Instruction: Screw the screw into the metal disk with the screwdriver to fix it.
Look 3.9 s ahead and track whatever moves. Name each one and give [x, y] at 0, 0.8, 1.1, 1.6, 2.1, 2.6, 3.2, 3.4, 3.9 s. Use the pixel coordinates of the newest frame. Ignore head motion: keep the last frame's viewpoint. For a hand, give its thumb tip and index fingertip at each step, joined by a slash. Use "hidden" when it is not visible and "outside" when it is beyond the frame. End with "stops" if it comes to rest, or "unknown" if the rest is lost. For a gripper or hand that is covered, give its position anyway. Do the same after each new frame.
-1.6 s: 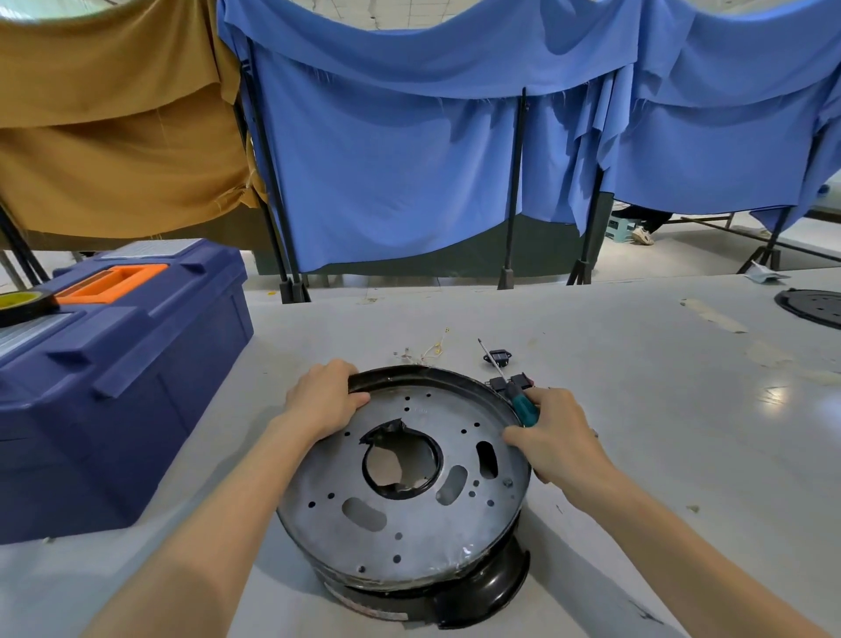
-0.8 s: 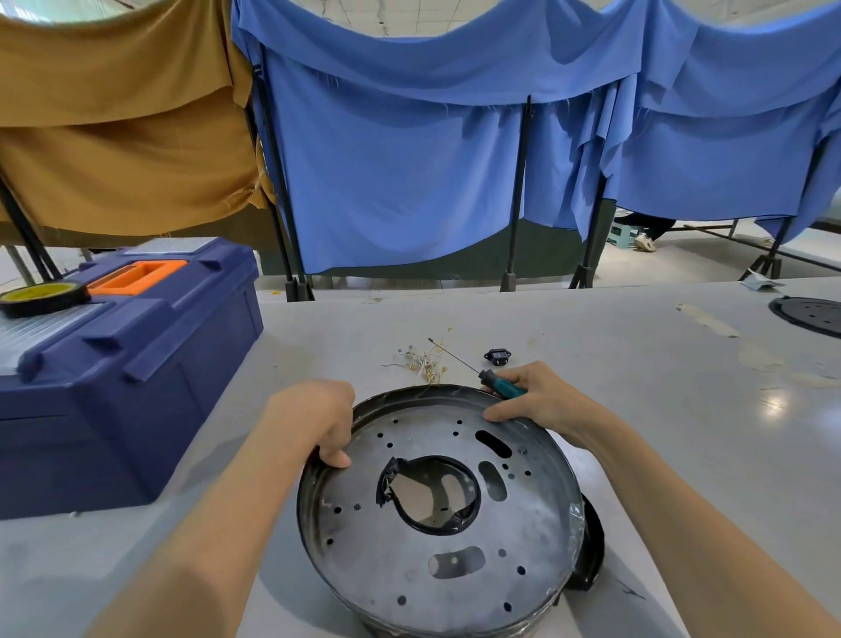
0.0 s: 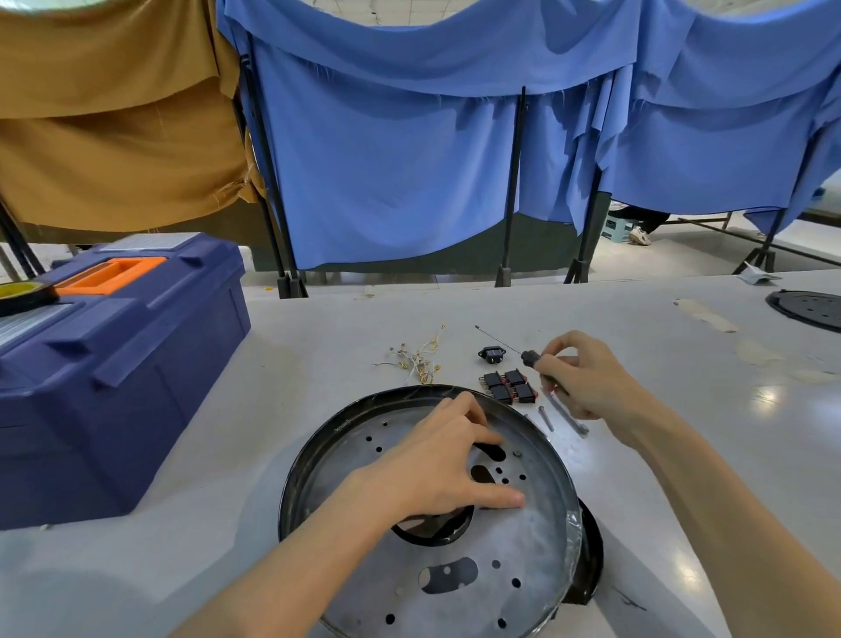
teal-handled screwdriver: [532, 359] [566, 291] [562, 305] [561, 365] [557, 378] [553, 378] [528, 375] stops
left hand: [526, 496]/[508, 433] [527, 495]/[511, 430] [528, 493]/[512, 427] [528, 496]/[510, 429] [528, 495]/[510, 429] [528, 494]/[510, 427] [528, 498]/[510, 433] [528, 483]/[505, 433] [567, 407]/[540, 388]
right hand: [537, 364]/[540, 361] [599, 272]/[575, 292] [584, 284]/[572, 292] [578, 274]/[577, 315] [556, 292]/[578, 326] [550, 298]/[574, 331] [519, 315]/[501, 317] [513, 301]/[536, 324] [488, 303]/[545, 334]

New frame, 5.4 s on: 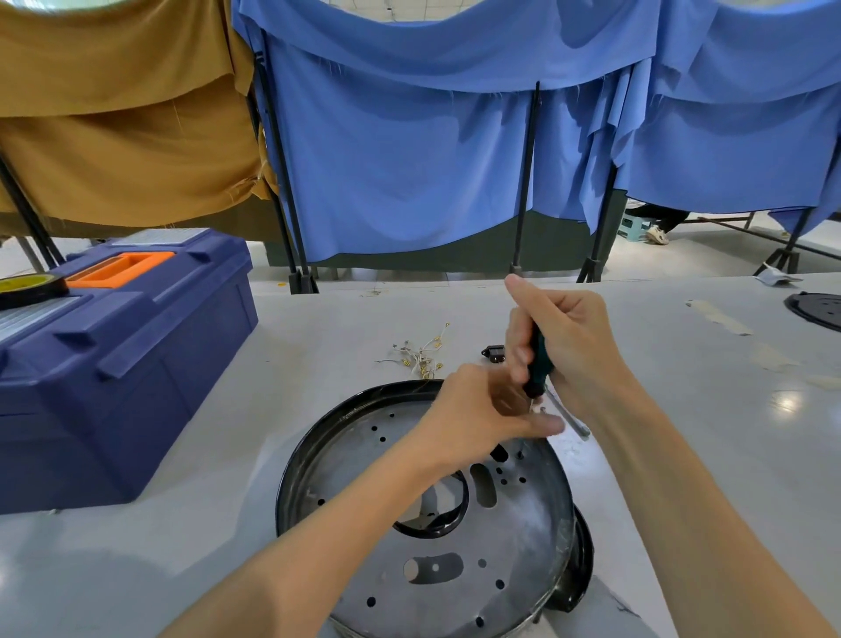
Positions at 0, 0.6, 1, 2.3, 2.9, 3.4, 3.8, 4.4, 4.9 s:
round perforated metal disk with black base: [426, 510] [427, 516] [431, 518] [429, 516] [428, 517] [410, 538] stops
teal-handled screwdriver: [536, 379] [531, 384] [514, 373] [549, 377] [532, 377] [519, 389] [512, 389] [520, 382] [532, 388]
left hand: [563, 422]/[539, 411] [549, 506]/[524, 431] [507, 414]/[509, 431] [502, 406]/[517, 412] [487, 402]/[482, 396] [442, 408]/[457, 411] [501, 432]/[521, 404] [538, 395]/[537, 391] [535, 493]/[505, 446]
right hand: [506, 278]/[521, 347] [547, 274]/[522, 347] [509, 291]/[481, 335] [528, 333]/[539, 327] [504, 322]/[533, 336] [486, 335]/[525, 351] [451, 330]/[531, 351] [479, 328]/[525, 345] [518, 270]/[512, 343]

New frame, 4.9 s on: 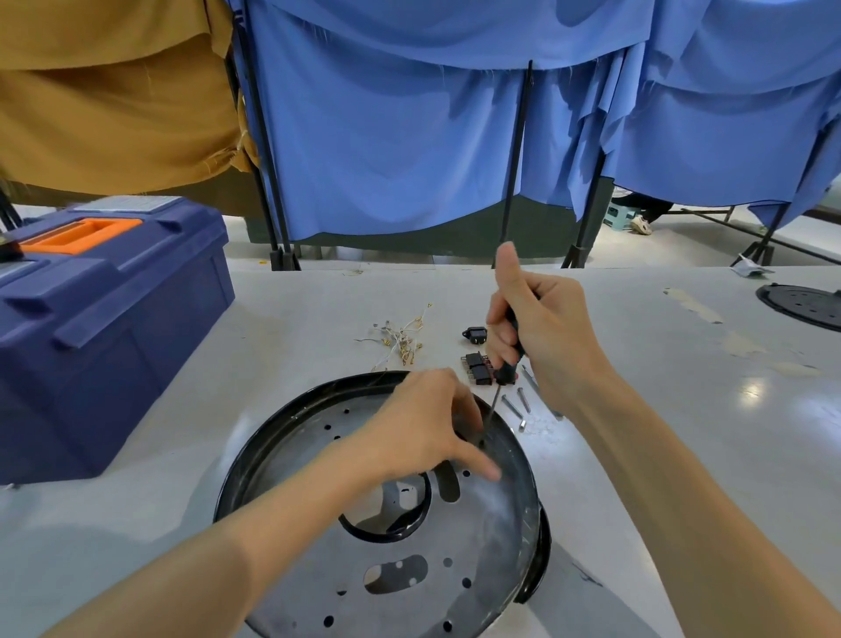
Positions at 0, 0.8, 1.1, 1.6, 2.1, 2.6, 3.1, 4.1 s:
teal-handled screwdriver: [507, 368] [475, 366] [484, 364] [492, 367] [501, 370] [499, 367] [502, 368] [494, 371]
left hand: [507, 472]/[480, 426] [505, 493]/[485, 438] [506, 489]/[486, 437] stops
right hand: [498, 247]/[489, 323] [447, 302]/[447, 310] [462, 319]/[453, 296] [462, 311]/[453, 296] [472, 315]/[482, 306] [466, 306]/[486, 309] [464, 321]/[488, 314] [466, 318]/[492, 327]

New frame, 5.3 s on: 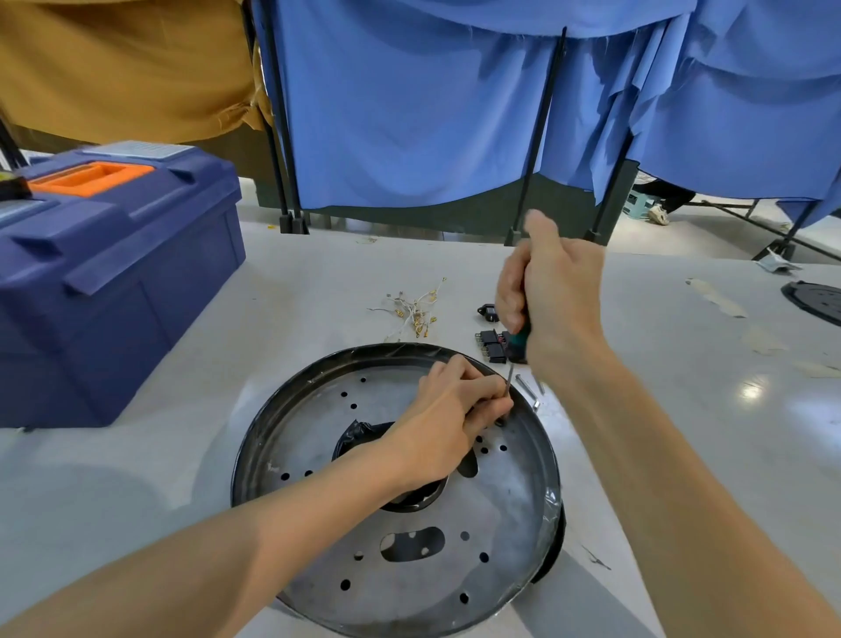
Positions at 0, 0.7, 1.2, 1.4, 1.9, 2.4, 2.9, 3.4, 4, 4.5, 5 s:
teal-handled screwdriver: [516, 342] [519, 333] [527, 341] [523, 337] [509, 342] [543, 356] [517, 339] [541, 347] [529, 344] [529, 331] [528, 344]
left hand: [507, 396]/[501, 407] [507, 388]/[501, 409] [511, 388]/[508, 406] [505, 389]/[496, 408] [506, 390]/[510, 410] [513, 392]/[512, 407] [508, 395]/[506, 410] [475, 387]/[496, 400] [512, 371]/[510, 378] [522, 370]/[505, 382] [518, 374]/[503, 391]
right hand: [525, 218]/[514, 287] [500, 210]/[515, 293] [549, 231]/[530, 287] [486, 226]/[524, 299] [480, 222]/[483, 299] [629, 246]/[561, 306] [471, 217]/[530, 291] [576, 241]/[568, 283] [562, 231]/[539, 275] [529, 196]/[524, 271] [545, 226]/[531, 286]

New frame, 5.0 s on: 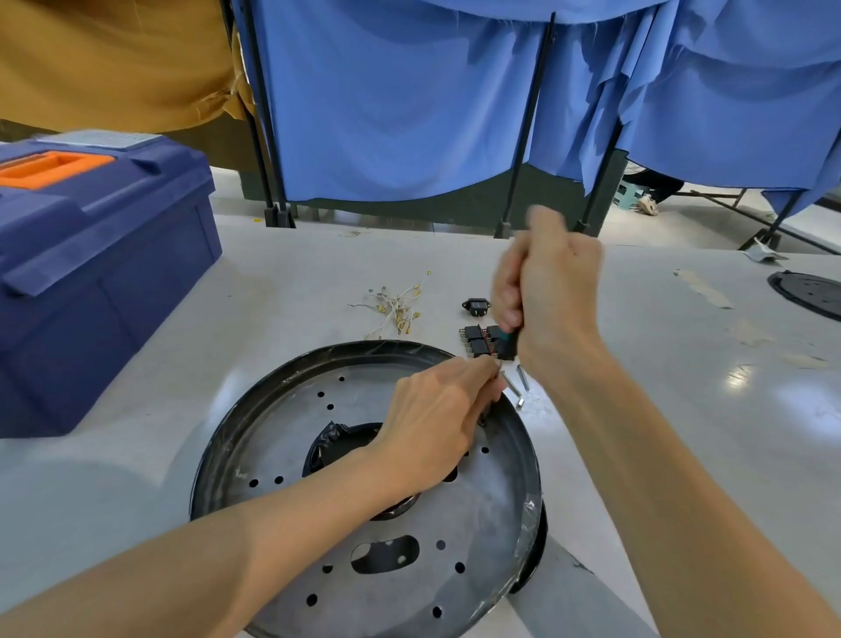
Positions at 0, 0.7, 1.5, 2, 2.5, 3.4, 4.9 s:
teal-handled screwdriver: [506, 342] [503, 344] [505, 336] [498, 338] [494, 345] [500, 333] [586, 452]
left hand: [497, 372]/[483, 390] [491, 369]/[479, 395] [489, 372]/[483, 389] [484, 376]/[480, 396] [498, 376]/[482, 400] [473, 381]/[483, 401] [475, 419]/[481, 421]
right hand: [523, 216]/[508, 281] [535, 223]/[495, 289] [501, 196]/[479, 282] [513, 219]/[483, 286] [530, 212]/[481, 300] [506, 209]/[498, 267] [494, 389]/[531, 422]

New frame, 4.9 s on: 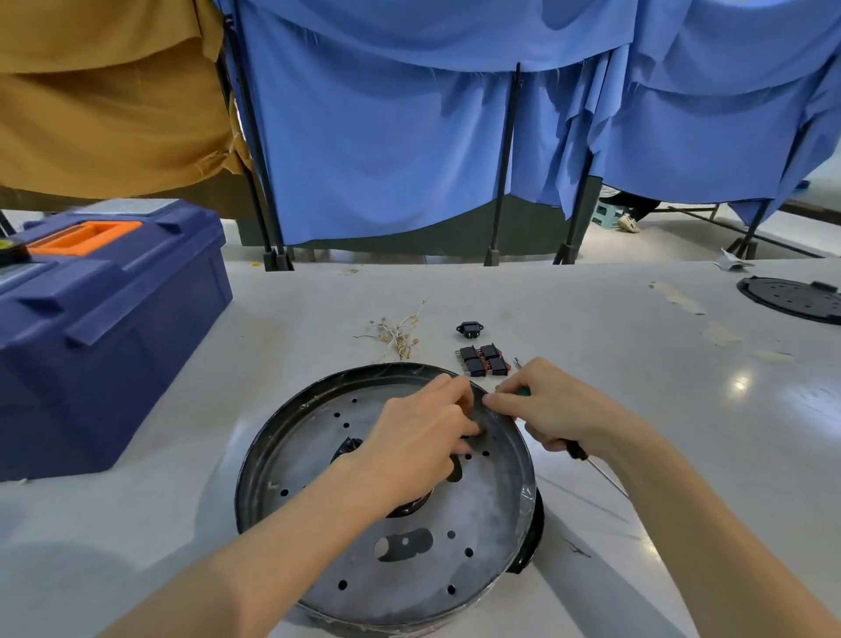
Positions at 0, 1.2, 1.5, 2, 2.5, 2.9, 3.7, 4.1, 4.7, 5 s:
teal-handled screwdriver: [573, 447] [596, 348] [541, 354] [525, 363] [522, 362] [523, 361] [496, 353] [504, 360] [504, 361] [495, 359]
left hand: [474, 426]/[480, 429] [476, 438]/[479, 409] [477, 441]/[478, 419] [492, 447]/[480, 426] [492, 447]/[478, 427] [492, 447]/[478, 431] [493, 447]/[480, 414] [494, 448]/[479, 411] [492, 445]/[478, 415] [503, 400]/[475, 401]
right hand: [489, 400]/[522, 424] [595, 228]/[577, 288] [566, 253]/[557, 302] [547, 268]/[533, 316] [542, 266]/[524, 312] [544, 266]/[527, 314] [492, 308]/[479, 277] [469, 327]/[483, 289] [460, 319]/[524, 324] [471, 294]/[490, 295]

